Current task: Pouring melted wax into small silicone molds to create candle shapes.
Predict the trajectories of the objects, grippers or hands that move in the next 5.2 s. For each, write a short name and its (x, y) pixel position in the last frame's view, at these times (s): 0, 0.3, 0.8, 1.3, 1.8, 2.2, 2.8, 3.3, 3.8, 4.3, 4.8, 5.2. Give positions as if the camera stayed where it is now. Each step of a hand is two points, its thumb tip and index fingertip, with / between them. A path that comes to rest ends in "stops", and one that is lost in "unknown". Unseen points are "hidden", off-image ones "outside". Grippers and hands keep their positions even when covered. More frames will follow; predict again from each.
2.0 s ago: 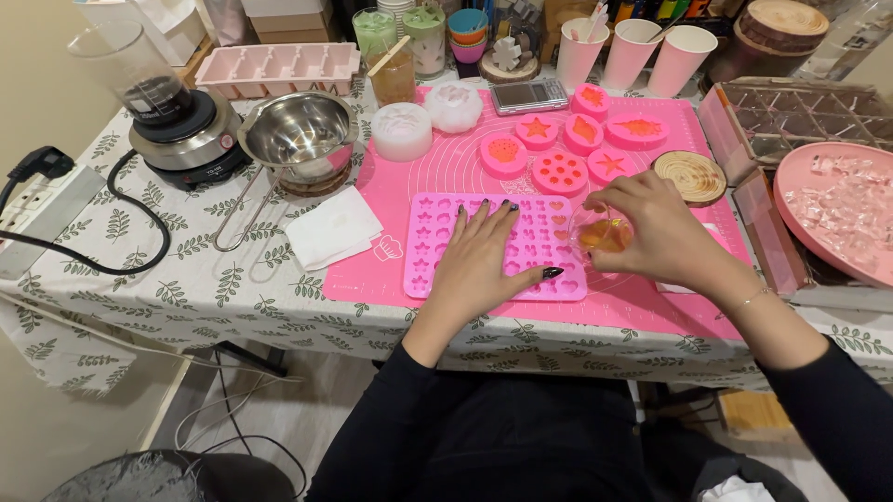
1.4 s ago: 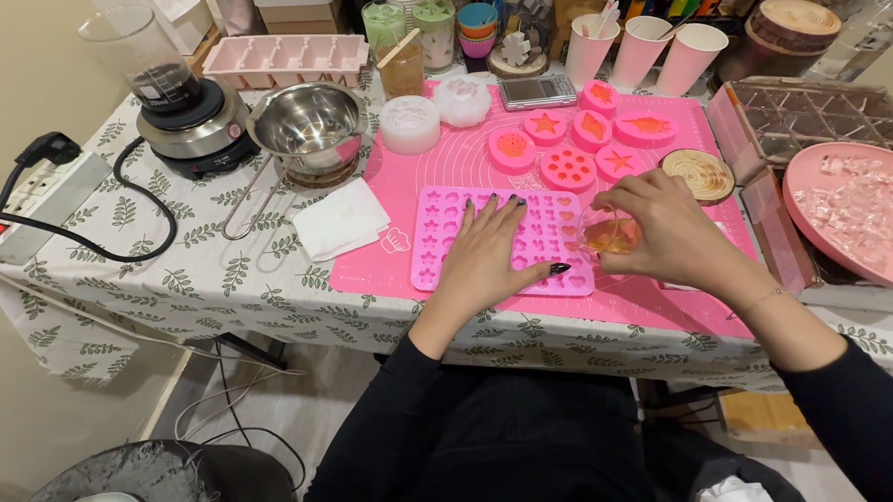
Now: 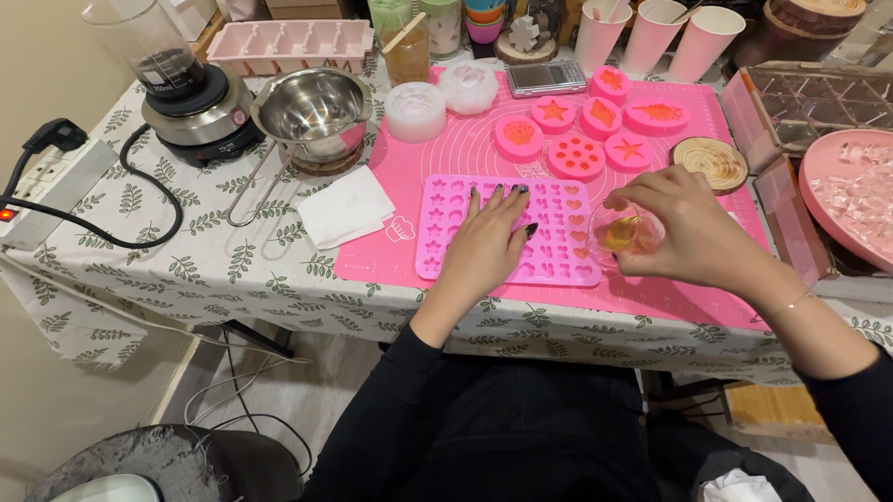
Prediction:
small glass beaker of melted wax: (624, 231) (624, 240) (621, 253) (620, 253) (625, 243) (622, 256) (626, 227) (595, 174) (586, 170) (585, 169) (592, 180) (586, 189)
right hand: (626, 262)/(613, 204) (627, 269)/(613, 211) (617, 288)/(601, 228) (613, 289)/(599, 231) (626, 273)/(607, 216) (614, 291)/(601, 230) (621, 255)/(610, 200) (589, 204)/(587, 151) (585, 203)/(581, 149) (583, 201)/(581, 150) (588, 207)/(583, 157) (586, 214)/(580, 159)

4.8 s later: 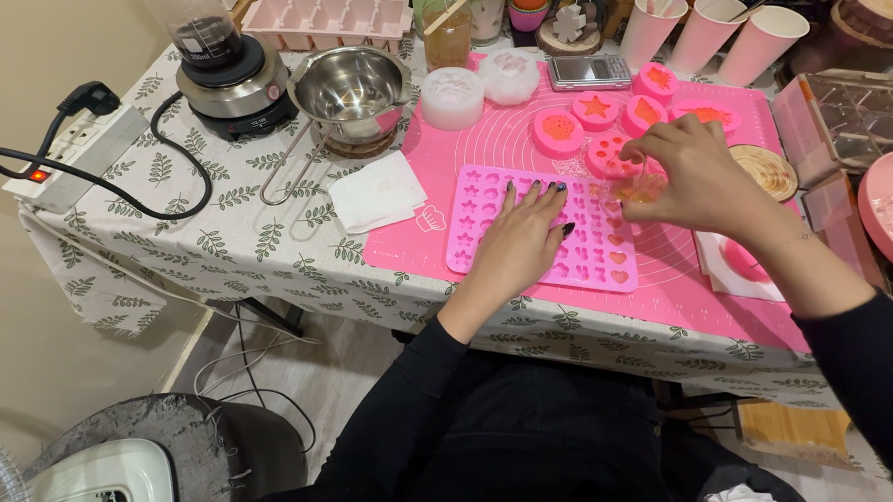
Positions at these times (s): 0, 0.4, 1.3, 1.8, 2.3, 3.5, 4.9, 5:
small glass beaker of melted wax: (638, 183) (631, 192) (643, 199) (637, 206) (636, 205) (645, 217) stops
right hand: (630, 211)/(630, 158) (628, 219)/(627, 160) (636, 229)/(634, 172) (633, 236)/(627, 176) (633, 236)/(629, 176) (638, 247)/(632, 191) stops

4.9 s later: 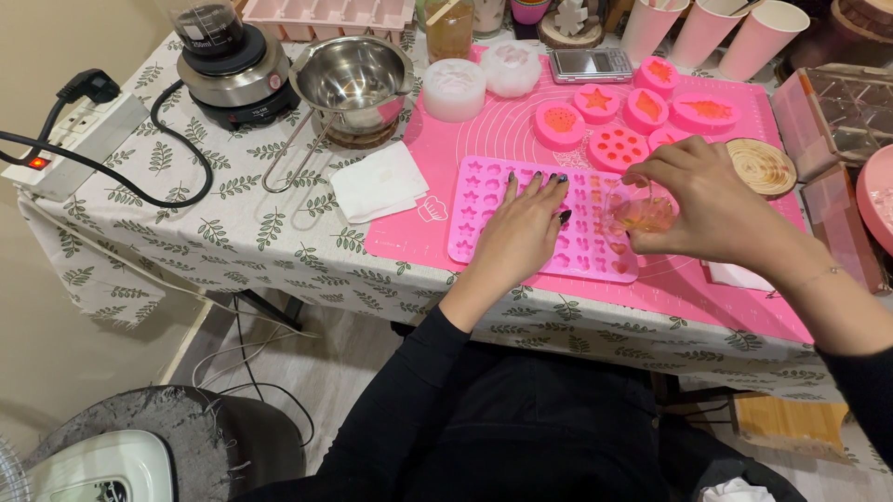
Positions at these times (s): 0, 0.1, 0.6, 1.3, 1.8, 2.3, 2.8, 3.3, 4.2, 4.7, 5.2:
small glass beaker of melted wax: (640, 211) (642, 213) (634, 231) (643, 229) (638, 245) (638, 244) (641, 239) (650, 217) (668, 211) (665, 210) (682, 194)
left hand: (558, 217)/(561, 180) (558, 217)/(561, 181) (558, 216)/(562, 180) (552, 216)/(562, 180) (550, 216)/(561, 180) (548, 216)/(560, 181) (550, 218)/(561, 181) (551, 217)/(562, 181) (586, 288)/(585, 201) (584, 280)/(573, 197) (582, 280)/(565, 201)
right hand: (635, 238)/(632, 180) (637, 241)/(633, 183) (630, 264)/(623, 205) (638, 260)/(633, 201) (630, 279)/(621, 220) (631, 277)/(624, 219) (639, 267)/(629, 213) (645, 250)/(638, 193) (674, 241)/(673, 183) (672, 241)/(671, 183) (677, 215)/(684, 172)

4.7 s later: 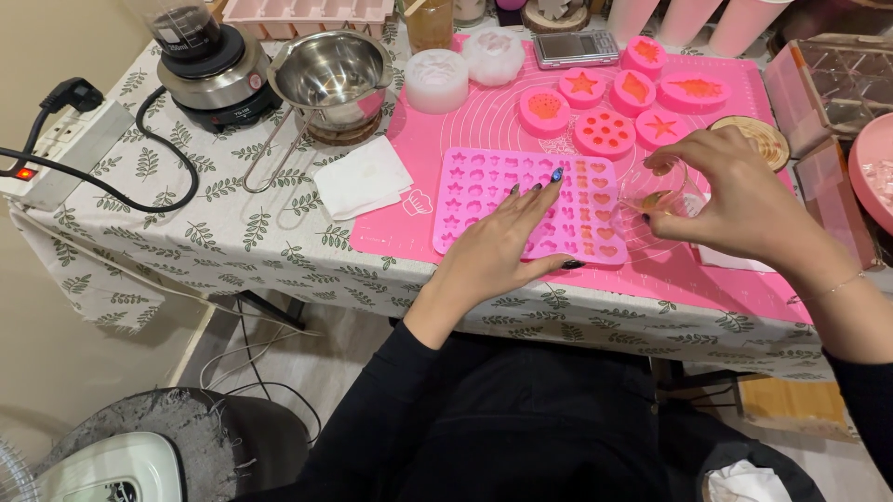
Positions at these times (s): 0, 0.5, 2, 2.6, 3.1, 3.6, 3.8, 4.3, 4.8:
small glass beaker of melted wax: (652, 190) (669, 173) (673, 172) (647, 168) (628, 150) (653, 163) (657, 161) (655, 165) (650, 163)
left hand: (572, 264)/(558, 181) (570, 265)/(551, 186) (570, 263)/(550, 189) (545, 211)/(531, 162) (548, 212)/(525, 154) (574, 266)/(544, 177) (572, 264)/(542, 179) (574, 268)/(546, 178) (575, 269)/(539, 174)
right hand: (660, 221)/(657, 161) (664, 194)/(670, 150) (665, 189)/(678, 146) (642, 193)/(642, 143) (625, 182)/(623, 133) (652, 191)/(651, 144) (657, 191)/(657, 142) (652, 192)/(656, 143) (646, 191)/(646, 140)

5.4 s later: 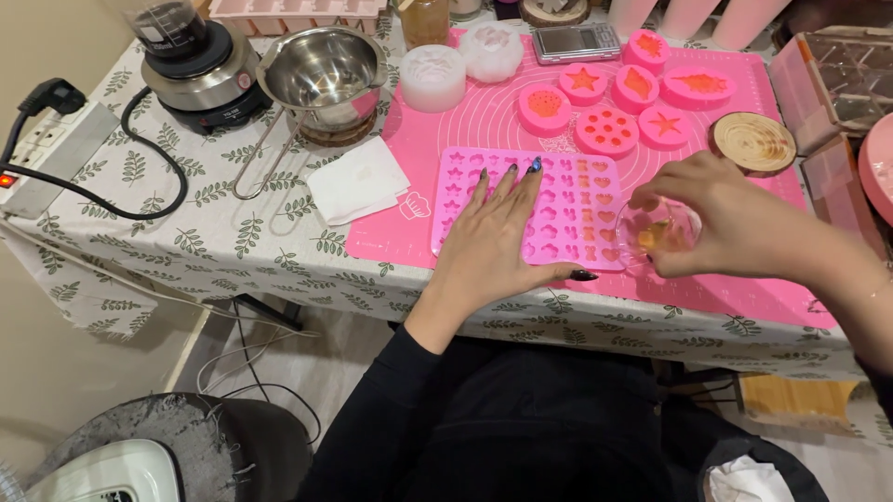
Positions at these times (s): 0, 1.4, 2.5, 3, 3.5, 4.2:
small glass beaker of melted wax: (657, 230) (656, 180) (582, 154) (583, 153) (583, 152) (583, 138)
right hand: (654, 260)/(634, 201) (651, 210)/(647, 159) (581, 188)/(571, 127) (581, 186)/(571, 128) (582, 190)/(573, 131) (581, 168)/(579, 116)

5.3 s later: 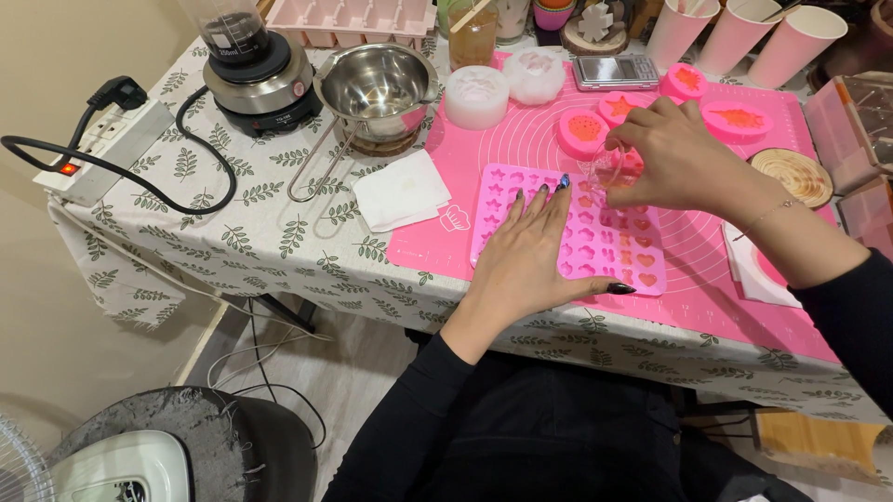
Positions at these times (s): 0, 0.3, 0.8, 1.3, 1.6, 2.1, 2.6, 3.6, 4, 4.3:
small glass beaker of melted wax: (618, 167) (619, 167) (619, 163) (632, 199) (622, 206) (619, 204) (618, 202) (626, 201) (619, 218) (616, 218)
right hand: (614, 203)/(615, 145) (615, 204)/(616, 146) (616, 198)/(617, 148) (632, 216)/(625, 166) (618, 236)/(611, 178) (613, 233)/(611, 175) (615, 232)/(611, 171) (624, 228)/(619, 176) (611, 251)/(603, 190) (611, 251)/(602, 190)

